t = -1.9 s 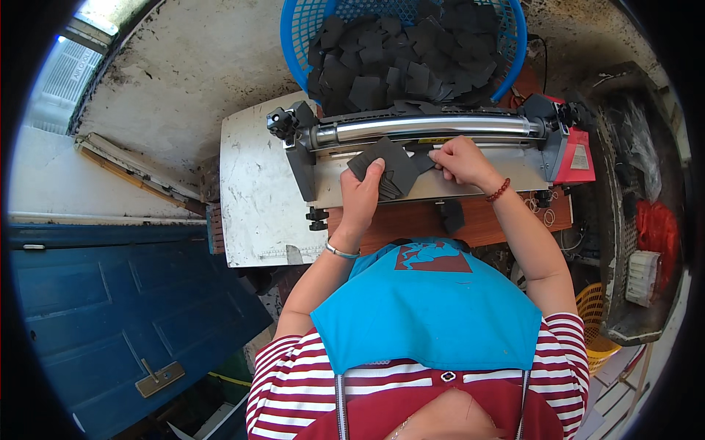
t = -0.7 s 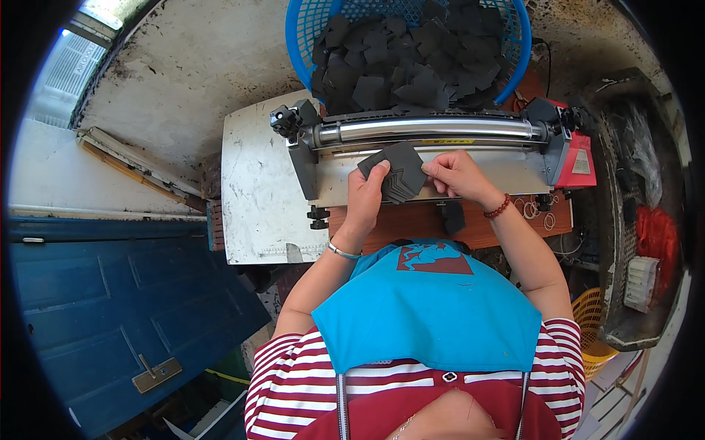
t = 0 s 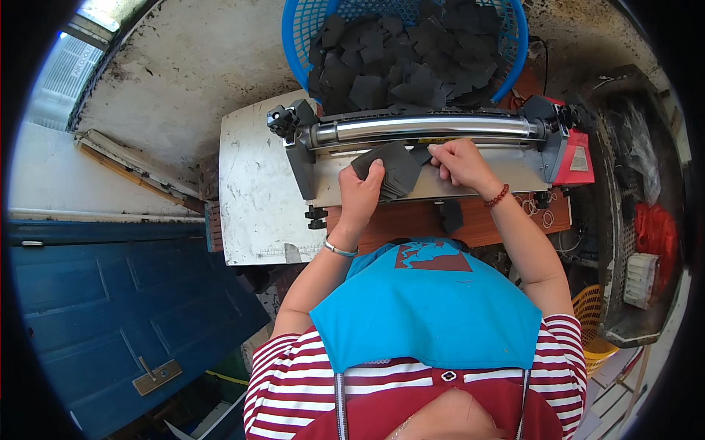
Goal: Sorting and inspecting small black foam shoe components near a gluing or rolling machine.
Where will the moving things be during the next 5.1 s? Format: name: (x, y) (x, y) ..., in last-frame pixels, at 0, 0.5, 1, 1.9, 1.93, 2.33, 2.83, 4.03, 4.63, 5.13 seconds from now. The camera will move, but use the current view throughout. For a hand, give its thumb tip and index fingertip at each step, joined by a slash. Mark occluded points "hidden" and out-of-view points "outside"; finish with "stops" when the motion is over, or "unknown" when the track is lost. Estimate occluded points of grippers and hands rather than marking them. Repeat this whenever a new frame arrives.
stack of black foam pieces: (387, 169) (389, 170) (393, 170) (387, 170) (387, 170) (402, 172) (402, 168) (398, 164) (407, 163) (397, 161)
left hand: (378, 160)/(387, 162) (381, 157)/(392, 157) (382, 160)/(397, 163) (379, 157)/(391, 160) (378, 157)/(390, 160) (394, 158)/(402, 167) (388, 165)/(397, 170) (387, 160)/(398, 170) (395, 169)/(404, 177) (388, 168)/(394, 177)
right hand: (429, 154)/(438, 172) (434, 147)/(442, 165) (424, 167)/(433, 184) (430, 163)/(441, 180) (431, 161)/(442, 179) (427, 154)/(434, 170) (426, 165)/(434, 183) (437, 146)/(442, 169) (425, 165)/(431, 181) (432, 154)/(443, 177)

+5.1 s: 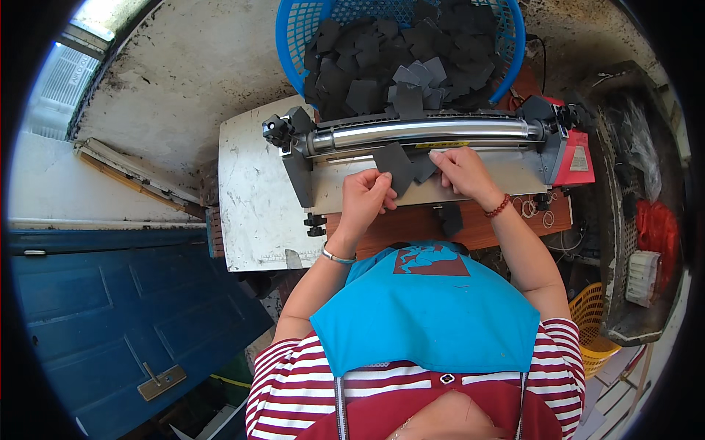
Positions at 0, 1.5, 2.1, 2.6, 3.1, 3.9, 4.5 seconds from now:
handful of loose black foam pieces: (412, 84) (411, 84) (444, 8) (442, 29) hidden hidden hidden
left hand: (386, 174)/(392, 183) (404, 105)/(388, 76) (435, 17)/outside (417, 18)/(412, 3) (457, 259)/(467, 254) (448, 233)/(446, 226) (451, 234)/(450, 228)
right hand: (430, 159)/(441, 181) (474, 204)/(470, 209) (480, 219)/(477, 224) (479, 226)/(477, 229) (454, 224)/(464, 212) (447, 227)/(457, 214) (449, 228)/(456, 213)

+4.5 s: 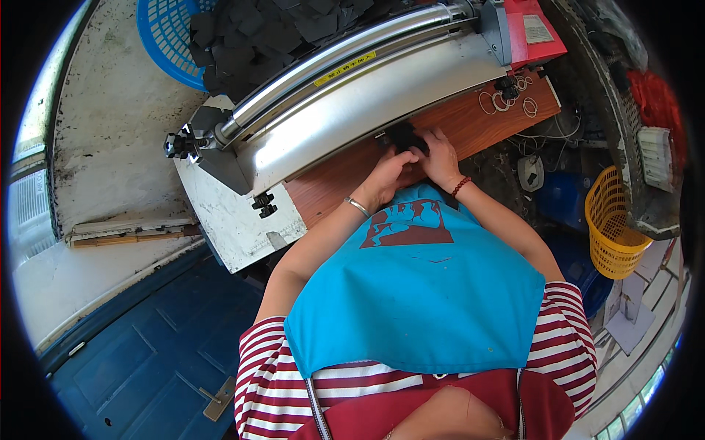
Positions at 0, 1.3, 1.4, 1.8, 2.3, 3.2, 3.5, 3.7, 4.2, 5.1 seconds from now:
stack of black foam pieces: (407, 139) (399, 131) (397, 130) (385, 112) (350, 118) (325, 132) (294, 152) (300, 144) (294, 140) (291, 138)
left hand: (415, 156)/(415, 150) (409, 126)/(423, 113) (412, 125)/(430, 113) (390, 102)/(389, 92) (350, 110)/(361, 105) (318, 134)/(324, 134) (288, 151)/(292, 145) (295, 143)/(299, 134) (291, 136)/(293, 124) (290, 137)/(297, 128)
right hand: (415, 149)/(417, 131) (432, 137)/(416, 132) (430, 130)/(414, 130) (409, 125)/(408, 102) (400, 107)/(391, 107) (369, 114)/(372, 117) (363, 101)/(380, 110) (340, 88)/(363, 96) (334, 126)/(350, 135) (326, 118)/(345, 127)

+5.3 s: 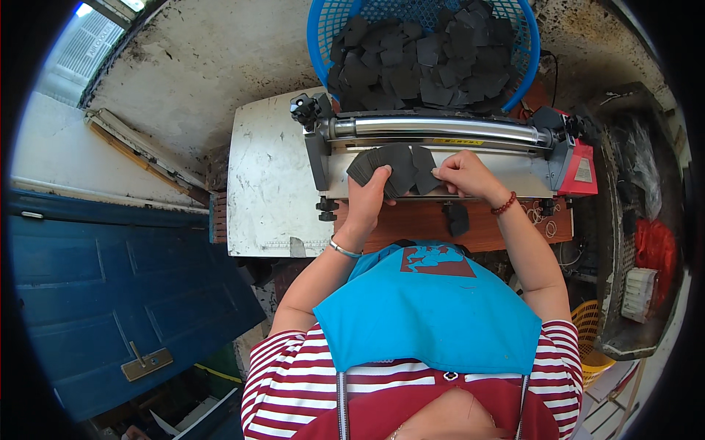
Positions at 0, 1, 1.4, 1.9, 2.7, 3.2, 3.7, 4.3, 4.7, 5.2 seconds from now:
stack of black foam pieces: (382, 169) (394, 165) (383, 167) (381, 163) (387, 166) (384, 164) (403, 162) (427, 163) (417, 158) (394, 158)
left hand: (385, 168)/(393, 163) (398, 158)/(404, 155) (388, 160)/(392, 157) (386, 157)/(395, 154) (391, 158)/(397, 156) (399, 158)/(406, 154) (417, 156)/(422, 156) (430, 166)/(428, 163) (415, 150)/(422, 157) (395, 152)/(401, 155)
right hand: (434, 171)/(443, 187) (424, 159)/(431, 176) (436, 163)/(446, 180) (437, 167)/(449, 183) (440, 165)/(451, 180) (435, 165)/(445, 181) (422, 169)/(422, 175) (433, 177)/(433, 184) (447, 165)/(437, 183) (453, 166)/(457, 183)

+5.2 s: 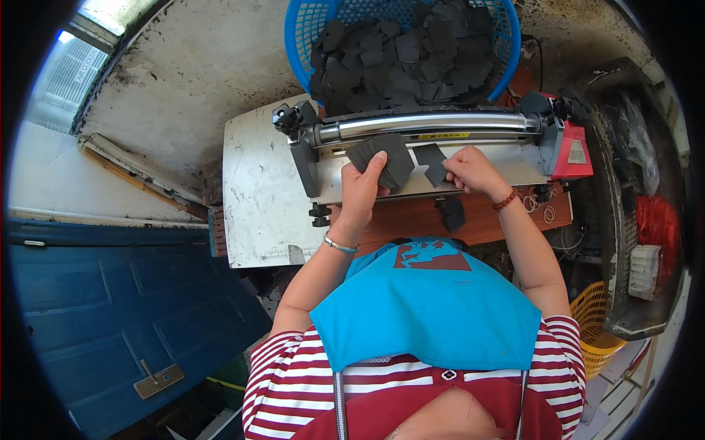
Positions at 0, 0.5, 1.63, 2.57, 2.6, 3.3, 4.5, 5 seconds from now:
stack of black foam pieces: (381, 159) (379, 159) (381, 160) (395, 162) (395, 162) (399, 162) (387, 161) (414, 157)
left hand: (381, 153)/(388, 155) (377, 155)/(387, 156) (377, 155)/(390, 160) (387, 158)/(398, 165) (386, 157)/(398, 165) (388, 157)/(401, 166) (371, 156)/(387, 164) (382, 163)/(393, 154)
right hand: (442, 161)/(448, 178) (433, 163)/(444, 180) (427, 163)/(439, 178) (421, 162)/(432, 177) (420, 163)/(431, 178) (416, 165)/(427, 180) (430, 149)/(442, 167) (427, 157)/(437, 172)

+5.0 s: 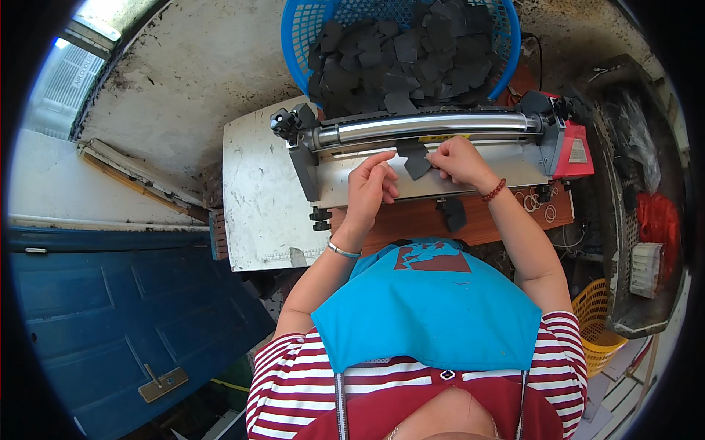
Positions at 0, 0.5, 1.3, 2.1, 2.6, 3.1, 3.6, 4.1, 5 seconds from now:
stack of black foam pieces: (453, 213) (453, 213) (452, 214) (479, 204) (458, 189) (444, 175) (423, 174) (398, 171) (387, 163)
left hand: (382, 166)/(393, 156) (425, 234)/(432, 232) (446, 228)/(445, 226) (475, 199)/(467, 208) (455, 178)/(465, 177) (445, 167)/(445, 171) (417, 164)/(425, 165) (389, 163)/(401, 163) (379, 157)/(389, 157)
right hand: (427, 158)/(438, 173) (458, 219)/(462, 230) (450, 225)/(455, 220) (490, 205)/(476, 204) (474, 189)/(458, 192) (461, 190)/(465, 178) (456, 173)/(455, 177) (435, 147)/(444, 161) (436, 156)/(447, 173)

